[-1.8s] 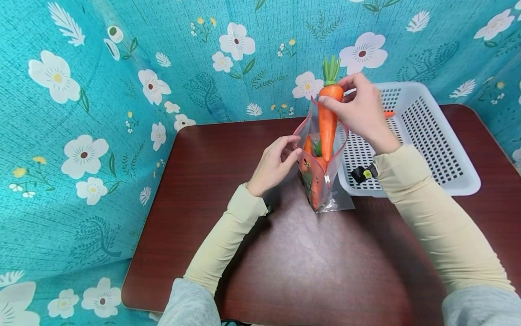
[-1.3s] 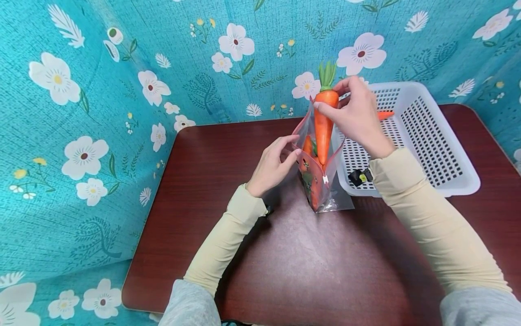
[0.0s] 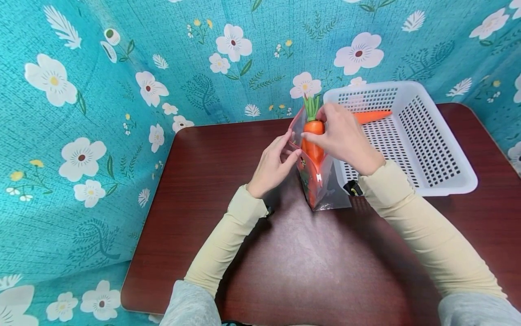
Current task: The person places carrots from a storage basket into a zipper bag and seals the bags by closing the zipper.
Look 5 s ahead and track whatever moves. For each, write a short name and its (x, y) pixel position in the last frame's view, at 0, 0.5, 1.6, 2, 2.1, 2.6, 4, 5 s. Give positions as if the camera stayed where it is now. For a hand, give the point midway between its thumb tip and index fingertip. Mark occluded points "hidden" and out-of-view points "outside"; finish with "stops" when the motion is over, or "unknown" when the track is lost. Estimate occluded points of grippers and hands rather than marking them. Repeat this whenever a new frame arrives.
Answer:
clear zipper bag with red seal: (318, 166) (317, 162) (315, 158) (315, 156) (315, 156) (315, 157) (315, 157) (310, 157)
carrot with thin green stalks: (313, 145) (308, 161) (306, 157) (306, 158) (306, 158) (305, 160) stops
carrot with broad green leaves: (366, 117) (366, 117) (366, 117) (366, 117) (366, 117) (366, 117) (366, 117) (351, 113)
left hand: (302, 142) (301, 141) (295, 136) (294, 133) (294, 133) (296, 136) (298, 145) (296, 147)
right hand: (318, 128) (322, 126) (345, 116) (349, 110) (349, 109) (345, 115) (365, 99) (356, 117)

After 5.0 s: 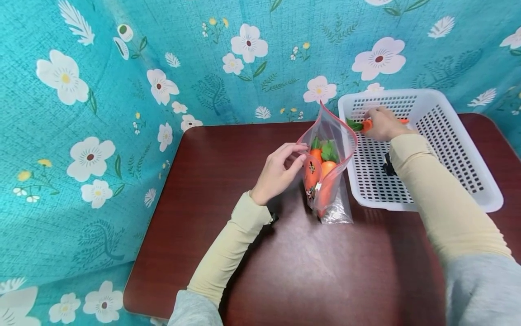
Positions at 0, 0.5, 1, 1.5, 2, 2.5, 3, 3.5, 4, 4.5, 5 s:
carrot with broad green leaves: (381, 125) (382, 125) (388, 131) (391, 133) (392, 132) (393, 129) (400, 120) (409, 120) (411, 119) (415, 122) (417, 122)
left hand: (311, 154) (312, 154) (314, 154) (316, 155) (318, 155) (319, 152) stops
right hand: (372, 124) (372, 125) (374, 135) (374, 137) (377, 131) (380, 124) (383, 112) (390, 105) (392, 101) (395, 96) (396, 94)

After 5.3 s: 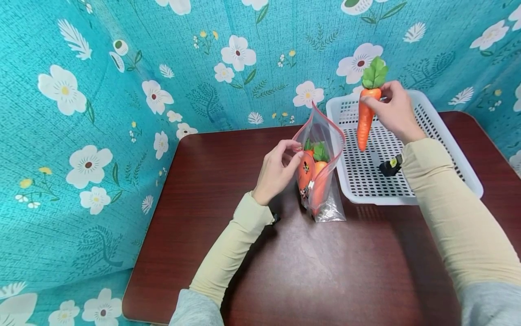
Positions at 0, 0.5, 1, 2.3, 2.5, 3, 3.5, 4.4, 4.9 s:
carrot with broad green leaves: (366, 114) (365, 109) (363, 106) (335, 115) (330, 119) (324, 129) (323, 134) (314, 166) (314, 166)
right hand: (375, 94) (375, 88) (372, 84) (343, 90) (338, 95) (330, 106) (328, 112) (336, 112) (336, 124)

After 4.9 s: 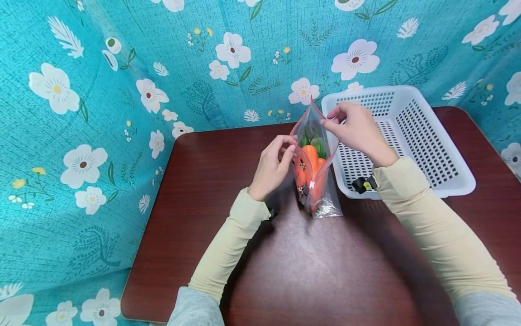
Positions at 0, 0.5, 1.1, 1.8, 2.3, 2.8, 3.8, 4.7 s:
clear zipper bag with red seal: (315, 162) (311, 162) (304, 161) (283, 160) (274, 159) (272, 164) (280, 174) (279, 176)
carrot with thin green stalks: hidden hidden (295, 165) (276, 160) (267, 160) (264, 166) (273, 177) (271, 178)
carrot with broad green leaves: (310, 162) (307, 165) (303, 169) (278, 176) (266, 177) (261, 182) (266, 193) (264, 192)
left hand: (300, 145) (294, 143) (286, 179) (243, 150) (231, 143) (222, 144) (229, 143) (235, 147)
right hand: (331, 120) (329, 121) (323, 120) (310, 130) (309, 116) (313, 119) (318, 128) (244, 145)

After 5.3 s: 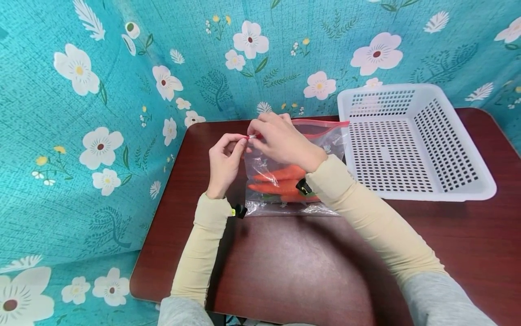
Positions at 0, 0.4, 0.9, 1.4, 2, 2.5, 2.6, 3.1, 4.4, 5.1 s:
left hand: (250, 139) (252, 140) (252, 139) (252, 138) (250, 137) (247, 137) (247, 137) (244, 137) (238, 136) (237, 137)
right hand: (255, 140) (258, 140) (260, 139) (263, 139) (267, 138) (271, 137) (272, 137) (279, 136) (303, 131) (317, 128)

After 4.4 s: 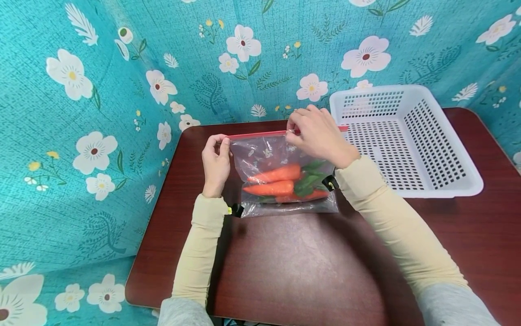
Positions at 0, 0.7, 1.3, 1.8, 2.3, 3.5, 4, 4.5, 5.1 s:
clear zipper bag with red seal: (287, 171) (286, 171) (285, 171) (283, 171) (279, 171) (270, 174) (275, 167) (278, 172) (280, 172)
carrot with thin green stalks: (280, 174) (280, 173) (280, 173) (279, 173) (274, 173) (267, 175) (271, 176) (269, 175) (269, 165)
carrot with broad green leaves: (273, 188) (273, 188) (272, 188) (271, 188) (267, 188) (262, 189) (265, 190) (269, 183) (269, 176)
left hand: (232, 138) (232, 139) (231, 139) (228, 139) (223, 139) (224, 156) (242, 168) (248, 175) (250, 175)
right hand: (297, 132) (310, 129) (321, 128) (329, 128) (333, 128) (309, 159) (317, 152) (315, 164) (319, 165)

